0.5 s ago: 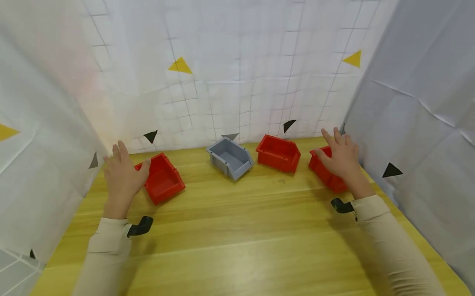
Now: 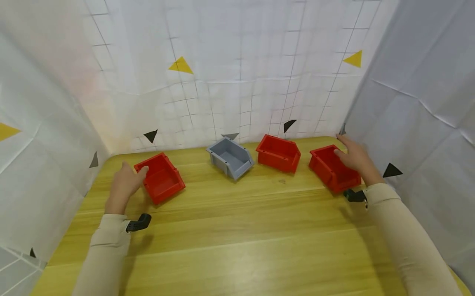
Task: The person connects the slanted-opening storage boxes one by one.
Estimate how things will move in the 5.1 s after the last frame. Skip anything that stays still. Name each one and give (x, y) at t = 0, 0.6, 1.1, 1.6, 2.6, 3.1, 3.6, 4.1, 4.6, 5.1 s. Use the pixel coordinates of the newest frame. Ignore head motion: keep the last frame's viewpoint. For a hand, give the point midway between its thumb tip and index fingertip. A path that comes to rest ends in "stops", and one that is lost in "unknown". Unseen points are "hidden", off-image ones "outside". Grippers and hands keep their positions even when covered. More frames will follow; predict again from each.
red plastic storage bin: (160, 178) (160, 179) (163, 184) (178, 189) (214, 214) (220, 220) stops
red plastic storage bin: (334, 169) (335, 170) (333, 171) (329, 167) (299, 189) (276, 202) (266, 205) (261, 206) (261, 207) (270, 202)
left hand: (141, 167) (150, 180) (153, 184) (168, 187) (204, 204) (210, 209) stops
right hand: (341, 142) (346, 157) (346, 162) (345, 158) (313, 172) (290, 183) (280, 188) (277, 189) (276, 191) (234, 179)

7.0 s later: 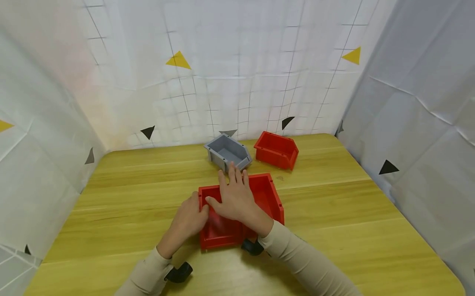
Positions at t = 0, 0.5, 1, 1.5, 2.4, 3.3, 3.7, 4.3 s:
red plastic storage bin: (264, 201) (264, 202) (263, 202) (263, 203) (261, 207) (258, 212) stops

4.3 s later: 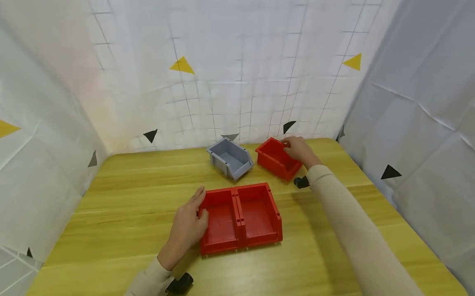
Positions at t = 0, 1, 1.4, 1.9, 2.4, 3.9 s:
red plastic storage bin: (220, 222) (218, 221) (213, 219) (211, 218) stops
red plastic storage bin: (259, 215) (258, 214) (253, 212) (251, 211) stops
red plastic storage bin: (279, 159) (284, 157) (286, 159) (287, 169) (288, 182) (285, 195)
left hand: (210, 199) (209, 198) (204, 196) (202, 196) stops
right hand: (288, 146) (300, 151) (303, 151) (305, 160) (305, 172) (303, 185)

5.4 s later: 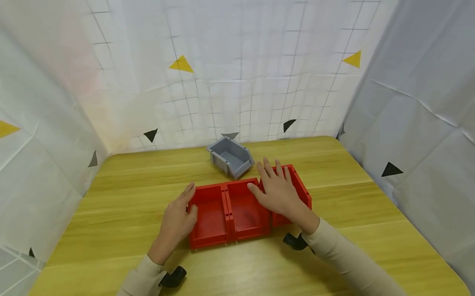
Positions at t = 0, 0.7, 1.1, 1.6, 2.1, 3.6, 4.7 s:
red plastic storage bin: (209, 216) (208, 216) (209, 216) (209, 216) (208, 215) (199, 217) (198, 217)
red plastic storage bin: (247, 210) (247, 210) (247, 210) (247, 210) (247, 210) (238, 211) (237, 211)
red plastic storage bin: (288, 195) (288, 194) (288, 196) (288, 196) (285, 201) (276, 205) (274, 205)
left hand: (199, 195) (199, 195) (200, 195) (199, 194) (199, 194) (191, 196) (188, 195)
right hand: (258, 174) (259, 176) (258, 179) (257, 179) (256, 185) (257, 166) (246, 136)

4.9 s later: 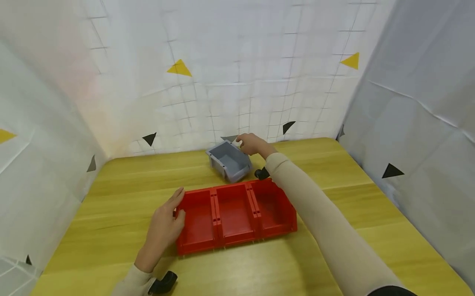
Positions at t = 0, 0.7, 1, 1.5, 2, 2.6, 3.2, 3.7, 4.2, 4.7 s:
red plastic storage bin: (197, 221) (196, 221) (196, 221) (195, 221) (192, 219) (188, 217) (186, 215) stops
red plastic storage bin: (235, 215) (235, 215) (236, 214) (233, 213) (232, 212) (228, 210) (225, 209) stops
red plastic storage bin: (274, 208) (274, 208) (274, 207) (271, 206) (269, 205) (265, 204) (263, 204) stops
gray plastic storage bin: (229, 161) (235, 160) (238, 155) (246, 146) (256, 145) (273, 150) (290, 161) (301, 174) (299, 185) (299, 186)
left hand: (187, 199) (187, 199) (187, 199) (186, 198) (184, 197) (181, 195) (179, 194) stops
right hand: (244, 145) (250, 149) (252, 144) (260, 136) (270, 133) (290, 138) (311, 151) (320, 164) (316, 173) (317, 176)

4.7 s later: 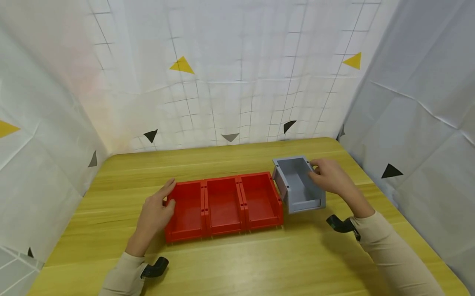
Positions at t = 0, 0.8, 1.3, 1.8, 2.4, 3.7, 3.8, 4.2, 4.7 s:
right hand: (317, 175) (313, 171) (312, 177) (288, 155) (257, 167) (261, 170) (260, 171) (260, 175) (260, 178)

